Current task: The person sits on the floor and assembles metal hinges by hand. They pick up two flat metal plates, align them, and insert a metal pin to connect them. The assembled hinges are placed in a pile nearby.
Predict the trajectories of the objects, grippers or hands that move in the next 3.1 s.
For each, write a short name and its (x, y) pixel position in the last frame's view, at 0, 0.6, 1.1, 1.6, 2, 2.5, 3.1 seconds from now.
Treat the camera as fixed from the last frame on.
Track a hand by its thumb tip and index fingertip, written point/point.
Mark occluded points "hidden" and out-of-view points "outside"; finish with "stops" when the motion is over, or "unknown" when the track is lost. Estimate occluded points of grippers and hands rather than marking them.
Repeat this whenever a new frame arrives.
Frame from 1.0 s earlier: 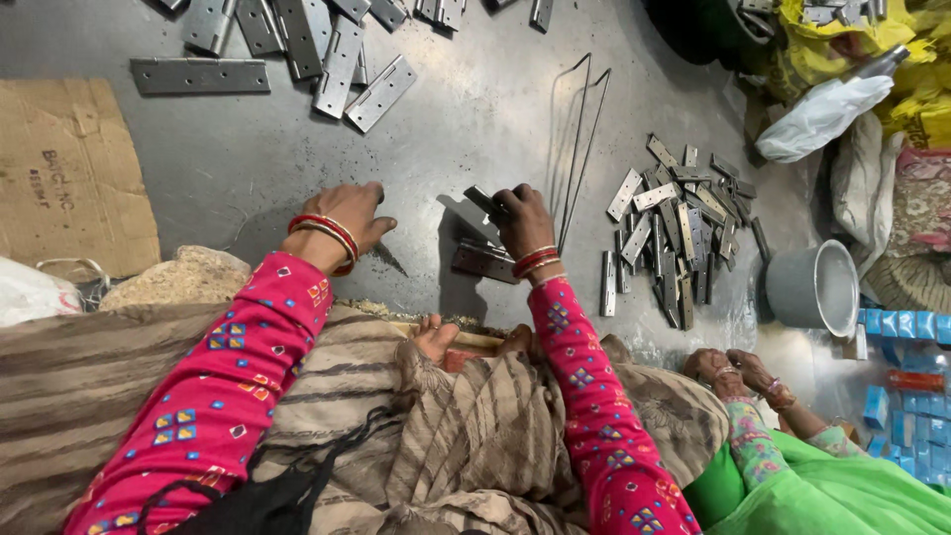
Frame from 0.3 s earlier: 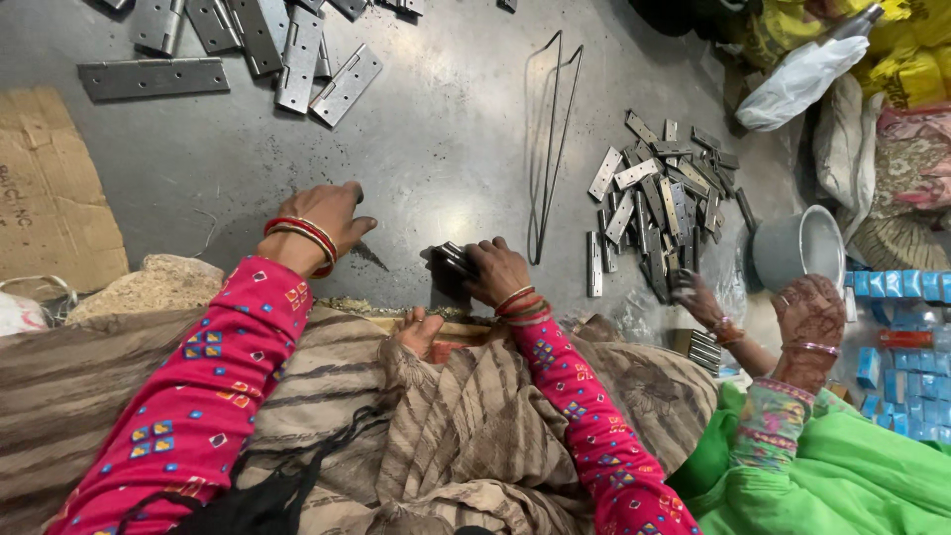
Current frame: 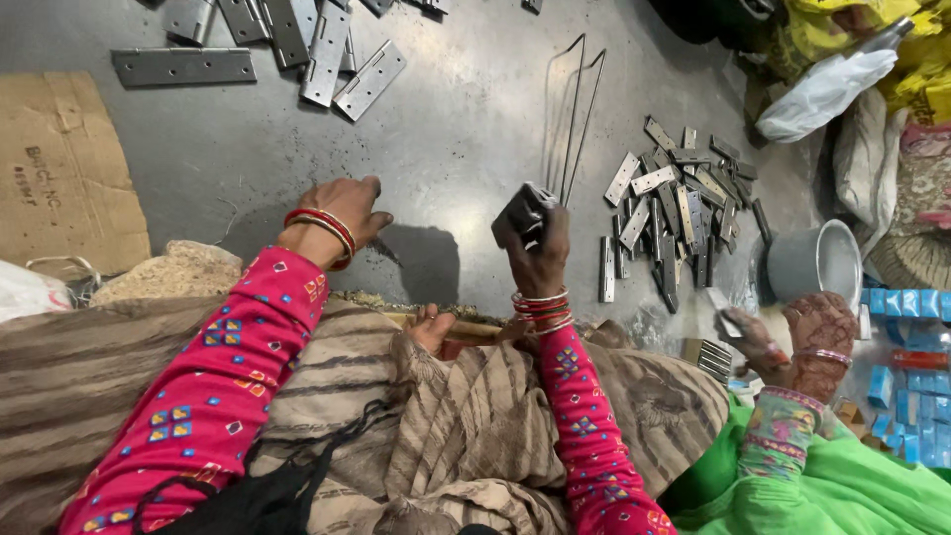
stack of folded metal hinges: (523, 214) (488, 227) (652, 252) hidden hidden hidden hidden
bent wire hook tool: (580, 125) (580, 125) (580, 125) (580, 125) (577, 146) (608, 135) outside
left hand: (387, 222)/(368, 202) (388, 222)/(370, 199) (382, 222)/(366, 194) (392, 221)/(378, 192) (393, 222)/(377, 195) (394, 219)/(375, 200) (404, 209)/(386, 192)
right hand: (512, 232)/(533, 210) (474, 232)/(475, 236) (679, 240)/(668, 239) (601, 243)/(603, 239) (562, 244)/(576, 250) (575, 180)/(566, 187) outside

